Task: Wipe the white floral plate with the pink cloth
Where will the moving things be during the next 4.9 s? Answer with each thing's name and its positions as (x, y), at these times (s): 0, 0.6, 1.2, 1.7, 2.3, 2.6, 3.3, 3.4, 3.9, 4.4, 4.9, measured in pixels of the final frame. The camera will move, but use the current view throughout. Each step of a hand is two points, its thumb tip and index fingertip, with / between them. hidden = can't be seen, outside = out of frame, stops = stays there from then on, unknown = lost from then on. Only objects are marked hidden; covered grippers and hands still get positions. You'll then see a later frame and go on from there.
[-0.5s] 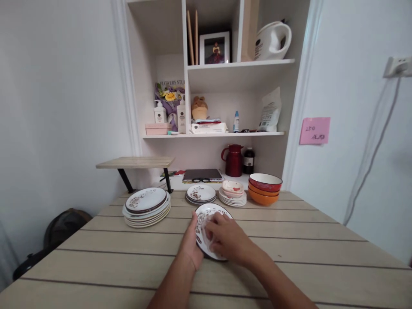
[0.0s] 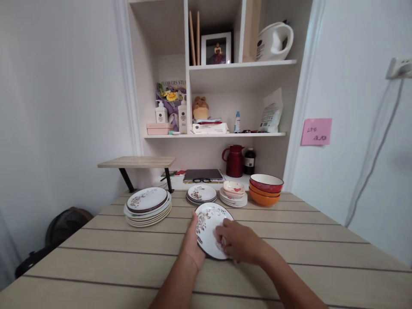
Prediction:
pink cloth: (220, 238) (221, 238) (220, 214) (204, 211) (206, 244) (222, 220) (218, 221) (217, 229) (201, 237) (223, 239) (210, 216)
right hand: (226, 246)/(219, 242) (227, 246)/(222, 243) (221, 220)/(218, 211) (203, 226)/(199, 220) (208, 250)/(198, 239) (224, 226)/(219, 216) (221, 244)/(211, 221) (229, 258)/(210, 223) (214, 246)/(197, 227) (231, 248)/(221, 238) (215, 224)/(205, 214)

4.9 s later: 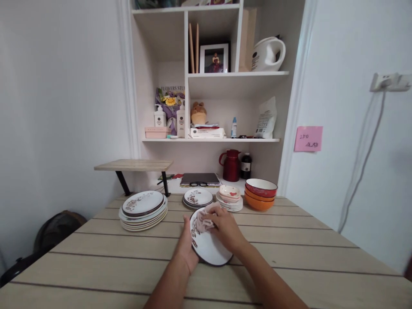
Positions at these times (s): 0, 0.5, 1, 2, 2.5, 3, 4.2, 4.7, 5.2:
pink cloth: (206, 220) (204, 248) (220, 240) (205, 221) (203, 231) (222, 225) (207, 217) (217, 222) (208, 224)
right hand: (211, 228)/(201, 218) (210, 256)/(200, 246) (225, 244)/(220, 238) (205, 225)/(203, 217) (206, 241)/(203, 232) (221, 218)/(224, 216) (211, 223)/(205, 217) (225, 225)/(217, 219) (211, 229)/(207, 219)

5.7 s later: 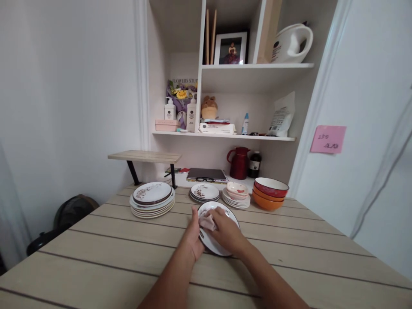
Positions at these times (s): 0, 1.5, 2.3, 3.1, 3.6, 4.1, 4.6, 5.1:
white floral plate: (218, 228) (217, 227) (216, 228) (216, 230) (230, 222) (225, 225) (221, 229) (224, 234)
pink cloth: (207, 221) (216, 230) (214, 231) (214, 232) (230, 226) (219, 218) (194, 208) (195, 215)
left hand: (199, 207)/(216, 213) (198, 208)/(215, 213) (201, 208)/(214, 213) (191, 206)/(194, 206) (225, 219)/(215, 201) (219, 225)/(218, 212) (198, 203)/(191, 198) (199, 207)/(202, 206)
right hand: (208, 228)/(206, 219) (229, 213)/(220, 215) (228, 221)/(218, 220) (228, 224)/(220, 221) (237, 219)/(231, 216) (235, 218)/(229, 215) (234, 220)/(227, 218) (236, 221)/(229, 221)

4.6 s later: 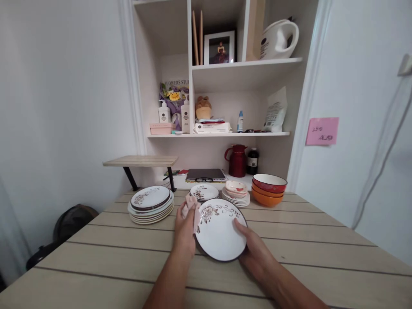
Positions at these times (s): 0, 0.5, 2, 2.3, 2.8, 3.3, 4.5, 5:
white floral plate: (221, 230) (224, 235) (230, 225) (230, 217) (218, 224) (225, 232) (220, 223) (224, 237)
pink cloth: (192, 211) (193, 218) (202, 215) (209, 218) (194, 207) (200, 208) (195, 206) (198, 208)
left hand: (196, 206)/(189, 201) (197, 210)/(200, 209) (213, 212)/(210, 211) (223, 223)/(215, 216) (206, 213)/(202, 209) (211, 214)/(209, 207) (206, 213)/(206, 209) (197, 204)/(208, 206)
right hand: (234, 220)/(227, 219) (235, 221)/(229, 221) (240, 215)/(240, 207) (240, 213)/(238, 210) (230, 218)/(227, 211) (233, 216)/(228, 218) (233, 215)/(227, 210) (234, 219)/(229, 222)

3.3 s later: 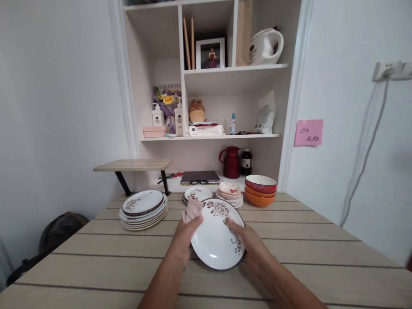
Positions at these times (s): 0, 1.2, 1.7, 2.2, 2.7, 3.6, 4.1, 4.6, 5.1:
white floral plate: (218, 234) (212, 225) (216, 240) (215, 249) (218, 248) (213, 223) (209, 227) (219, 233) (219, 223)
pink cloth: (192, 211) (188, 210) (191, 212) (191, 219) (199, 218) (190, 217) (186, 211) (196, 210) (193, 214)
left hand: (204, 217)/(202, 210) (198, 216)/(199, 212) (189, 208)/(201, 209) (191, 214)/(187, 207) (205, 221)/(203, 220) (198, 217)/(193, 214) (195, 213)/(191, 208) (203, 214)/(201, 205) (200, 213)/(200, 207)
right hand: (225, 218)/(221, 220) (225, 217)/(220, 213) (226, 221)/(222, 224) (221, 228)/(219, 228) (224, 226)/(221, 224) (223, 217)/(219, 216) (246, 202)/(235, 198) (228, 219)/(225, 216) (227, 217)/(220, 217)

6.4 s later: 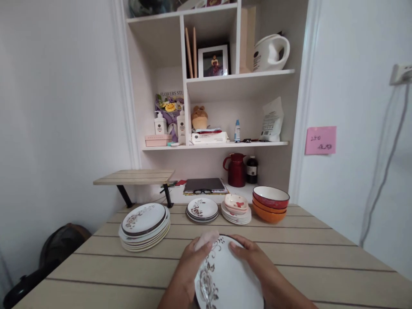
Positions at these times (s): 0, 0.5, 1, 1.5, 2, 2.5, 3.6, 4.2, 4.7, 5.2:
white floral plate: (229, 276) (235, 262) (234, 257) (229, 262) (231, 269) (231, 274) (223, 258) (230, 264) (232, 265) (234, 258)
pink cloth: (207, 241) (207, 243) (207, 254) (203, 243) (207, 244) (206, 245) (196, 241) (204, 242) (203, 241) (205, 247)
left hand: (212, 244)/(215, 239) (213, 245)/(213, 241) (217, 255)/(215, 256) (211, 247)/(209, 240) (213, 246)/(207, 236) (213, 244)/(214, 243) (205, 241)/(201, 235) (211, 241)/(207, 237) (211, 240)/(202, 236) (211, 242)/(206, 238)
right hand: (229, 244)/(223, 238) (244, 232)/(240, 229) (248, 233)/(251, 232) (239, 242)/(234, 236) (234, 246)/(231, 249) (233, 247)/(232, 247) (237, 240)/(228, 238) (235, 240)/(226, 243) (240, 238)/(233, 241) (243, 239)/(236, 243)

